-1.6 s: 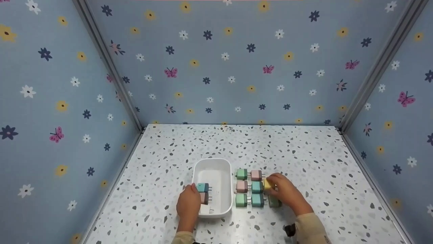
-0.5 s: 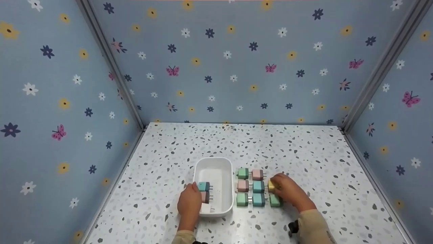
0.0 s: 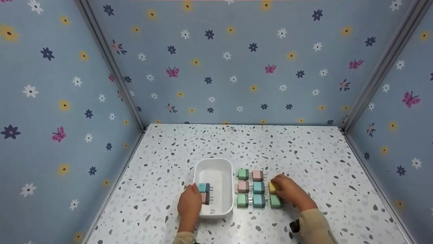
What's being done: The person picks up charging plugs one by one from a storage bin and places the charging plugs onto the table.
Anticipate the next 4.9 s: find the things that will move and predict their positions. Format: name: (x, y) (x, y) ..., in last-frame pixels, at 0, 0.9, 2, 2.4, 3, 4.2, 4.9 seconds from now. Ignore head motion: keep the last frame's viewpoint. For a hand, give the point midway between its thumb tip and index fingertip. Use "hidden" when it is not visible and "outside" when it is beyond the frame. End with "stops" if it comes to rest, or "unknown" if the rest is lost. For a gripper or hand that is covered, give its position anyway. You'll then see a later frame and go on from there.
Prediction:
right hand: (267, 183) (261, 177) (236, 189) (225, 194) (212, 199) (202, 205) (201, 205)

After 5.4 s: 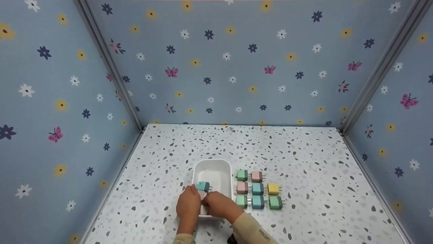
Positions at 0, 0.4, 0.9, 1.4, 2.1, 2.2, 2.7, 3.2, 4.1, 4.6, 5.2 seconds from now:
white charging plug: (204, 209) (204, 209) (207, 206) (212, 200) (222, 188) (224, 187) (233, 182) (239, 181) (252, 175) (258, 174) (264, 173)
right hand: (200, 205) (200, 205) (204, 202) (209, 197) (219, 185) (220, 184) (229, 180) (232, 180) (248, 173) (255, 172) (261, 170)

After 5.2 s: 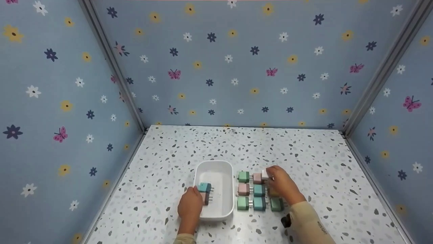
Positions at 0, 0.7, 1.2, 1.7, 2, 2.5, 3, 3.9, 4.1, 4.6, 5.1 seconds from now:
right hand: (262, 172) (270, 174) (270, 175) (268, 175) (269, 175) (264, 171) (253, 172) (226, 183) (220, 184) (207, 190) (204, 194)

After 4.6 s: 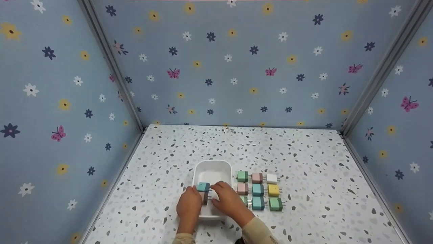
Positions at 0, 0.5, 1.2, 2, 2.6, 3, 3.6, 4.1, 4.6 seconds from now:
pink charging plug: (203, 198) (203, 197) (201, 196) (202, 195) (203, 195) (207, 194) (212, 192) (218, 191) (224, 192)
right hand: (206, 189) (203, 194) (197, 193) (195, 192) (199, 191) (203, 188) (205, 187) (213, 185) (217, 187)

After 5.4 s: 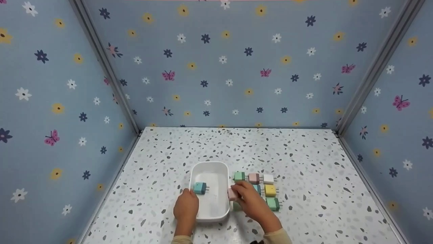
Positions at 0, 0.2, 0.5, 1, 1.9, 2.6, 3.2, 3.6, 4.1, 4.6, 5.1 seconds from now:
pink charging plug: (232, 194) (234, 194) (237, 194) (243, 193) (258, 195) (268, 194) (277, 195) (283, 197) (287, 200) (288, 204) (288, 205)
right hand: (226, 190) (228, 190) (231, 190) (236, 189) (253, 190) (262, 189) (271, 190) (278, 192) (283, 195) (283, 199) (282, 200)

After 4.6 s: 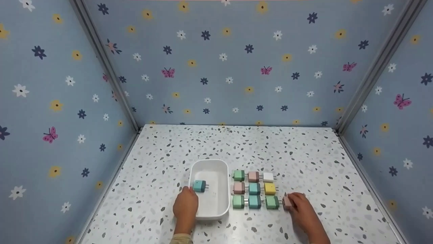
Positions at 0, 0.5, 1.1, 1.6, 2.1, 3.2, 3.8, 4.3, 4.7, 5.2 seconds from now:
right hand: (283, 197) (282, 198) (281, 197) (277, 192) (268, 185) (231, 179) (215, 179) (206, 180) (202, 181) (197, 182)

